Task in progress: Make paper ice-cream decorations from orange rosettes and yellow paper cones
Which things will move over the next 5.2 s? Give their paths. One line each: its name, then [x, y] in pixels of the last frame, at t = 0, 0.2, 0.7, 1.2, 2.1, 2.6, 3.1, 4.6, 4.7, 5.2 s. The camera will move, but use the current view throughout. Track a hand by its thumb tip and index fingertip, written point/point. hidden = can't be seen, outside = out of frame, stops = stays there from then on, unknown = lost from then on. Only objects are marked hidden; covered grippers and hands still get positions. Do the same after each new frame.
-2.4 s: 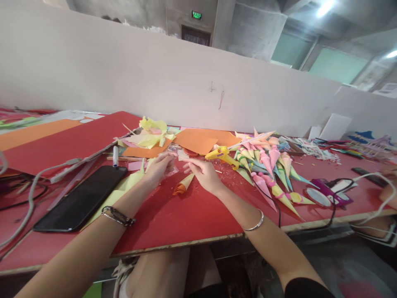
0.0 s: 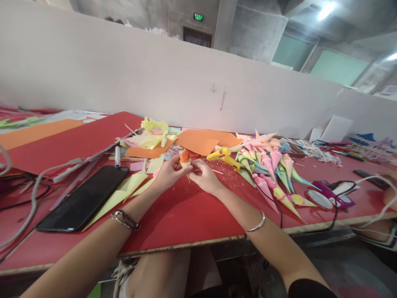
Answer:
yellow paper cone with orange rosette: [185, 161] [183, 160] [187, 174] [187, 173] [188, 172] [191, 167] [190, 169] [167, 196] stops
small pink ball topper: hidden hidden [198, 161] [196, 159] [194, 158] [196, 151] [192, 154] hidden hidden [166, 178]
left hand: [191, 169]/[189, 164] [188, 164]/[185, 165] [193, 177]/[189, 179] [192, 176]/[186, 179] [192, 173]/[188, 177] [195, 176]/[190, 170] [192, 183]/[189, 183] [186, 165]/[192, 162] [179, 158]/[183, 156] [171, 161]/[164, 172]
right hand: [187, 173]/[183, 167] [193, 167]/[187, 164] [200, 156]/[195, 153] [197, 158]/[195, 155] [198, 157]/[195, 150] [192, 162]/[192, 159] [187, 168]/[187, 165] [190, 168]/[188, 171] [191, 167]/[189, 170] [188, 169]/[183, 171]

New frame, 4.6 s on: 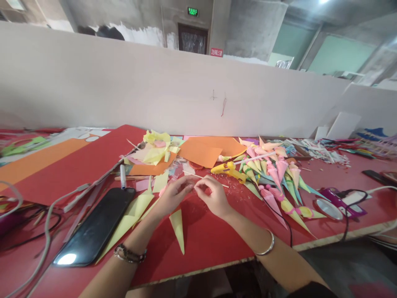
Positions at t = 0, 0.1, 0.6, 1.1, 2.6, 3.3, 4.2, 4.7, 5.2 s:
yellow paper cone with orange rosette: [177, 225] [177, 225] [177, 225] [181, 216] [185, 184] [192, 191] [193, 193] [193, 191] [186, 184]
small pink ball topper: hidden hidden [174, 201] [188, 199] [179, 164] [191, 170] [193, 170] [195, 169] [186, 163]
left hand: [192, 185]/[198, 180] [184, 177]/[189, 173] [177, 183]/[172, 194] [183, 224]/[172, 220] [194, 185]/[188, 190] [203, 196]/[197, 200] [203, 197]/[199, 201] [202, 196]/[198, 199] [192, 183]/[194, 190]
right hand: [196, 188]/[195, 191] [197, 188]/[196, 190] [195, 188]/[190, 191] [199, 183]/[191, 182] [200, 184]/[196, 184] [201, 185]/[200, 185] [199, 186]/[197, 185] [200, 184]/[200, 182] [198, 190]/[196, 186]

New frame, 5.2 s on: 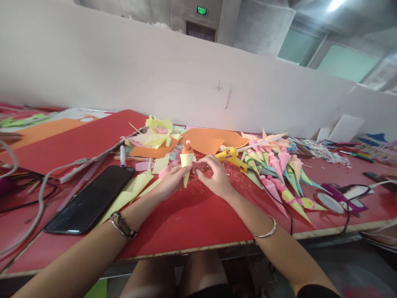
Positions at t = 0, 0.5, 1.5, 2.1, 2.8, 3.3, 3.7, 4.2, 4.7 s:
small pink ball topper: [188, 142] [184, 141] [187, 139] [187, 140] [186, 139] [194, 143] [194, 144] [193, 143] [197, 145]
left hand: [193, 165]/[194, 173] [190, 163]/[193, 169] [194, 166]/[187, 175] [196, 167]/[189, 173] [195, 166]/[185, 173] [196, 169]/[189, 176] [197, 171]/[190, 176] [195, 168]/[193, 175] [198, 171]/[189, 179]
right hand: [198, 171]/[196, 167] [197, 168]/[194, 168] [199, 168]/[193, 165] [198, 168]/[193, 166] [198, 173]/[195, 175] [199, 170]/[195, 169] [202, 168]/[201, 171] [206, 162]/[200, 159] [206, 162]/[202, 160]

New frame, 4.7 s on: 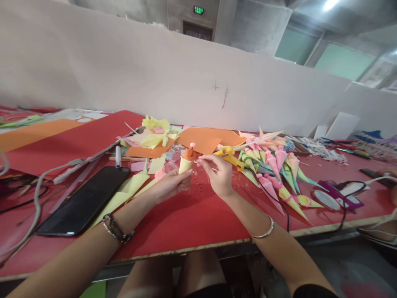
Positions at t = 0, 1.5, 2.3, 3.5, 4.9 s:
small pink ball topper: [192, 145] [196, 147] [195, 148] [181, 140] [181, 139]
left hand: [194, 171]/[185, 179] [196, 175]/[184, 184] [196, 178]/[190, 184] [191, 167]/[183, 175] [191, 168]/[188, 175]
right hand: [202, 162]/[198, 159] [196, 167]/[192, 165] [195, 165]/[197, 156] [192, 169]/[188, 168] [202, 161]/[196, 161]

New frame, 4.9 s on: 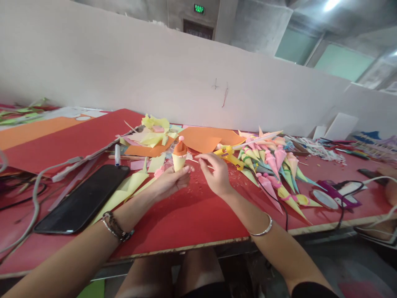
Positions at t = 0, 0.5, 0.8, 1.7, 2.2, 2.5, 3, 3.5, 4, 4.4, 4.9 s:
yellow paper cone with orange rosette: [179, 159] [180, 159] [181, 159] [182, 161] [186, 169] [189, 171] [187, 168] [184, 166] [188, 171] [188, 169] [187, 167]
small pink ball topper: [181, 138] [181, 138] [183, 139] [185, 140] [193, 148] [196, 152] [191, 152] [186, 150] [192, 153] [192, 152] [193, 150]
left hand: [190, 167]/[187, 174] [191, 167]/[188, 174] [191, 168]/[189, 175] [192, 172]/[186, 177] [195, 187]/[188, 186] [198, 190]/[191, 192] [198, 178]/[191, 181] [197, 175]/[193, 178] [198, 175]/[189, 189] [198, 175]/[186, 187] [197, 175]/[187, 182]
right hand: [202, 160]/[195, 160] [198, 163]/[192, 161] [201, 160]/[194, 156] [198, 161]/[196, 162] [195, 168]/[193, 151] [194, 167]/[193, 152] [202, 157]/[198, 152] [201, 159]/[199, 157] [191, 170]/[186, 169] [192, 168]/[186, 167] [194, 166]/[188, 165]

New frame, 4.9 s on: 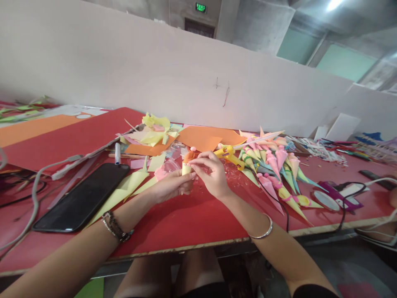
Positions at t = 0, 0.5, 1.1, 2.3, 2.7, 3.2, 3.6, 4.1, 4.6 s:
yellow paper cone with orange rosette: [187, 166] [186, 167] [181, 160] [182, 160] [180, 160] [180, 160] [181, 161] stops
small pink ball topper: [193, 149] [193, 149] [183, 142] [184, 142] [181, 141] [182, 142] [183, 143] [183, 143] [186, 144]
left hand: [197, 174]/[187, 182] [197, 176]/[186, 182] [193, 168]/[186, 173] [189, 169]/[184, 176] [189, 168]/[191, 174] [188, 171]/[190, 177] [189, 171]/[190, 178] [189, 172]/[189, 179] [194, 172]/[191, 178]
right hand: [194, 165]/[188, 165] [192, 166]/[190, 165] [195, 165]/[191, 162] [199, 159]/[199, 159] [204, 156]/[203, 163] [203, 156]/[199, 159] [201, 158]/[197, 157] [201, 158]/[199, 158] [197, 163]/[195, 161]

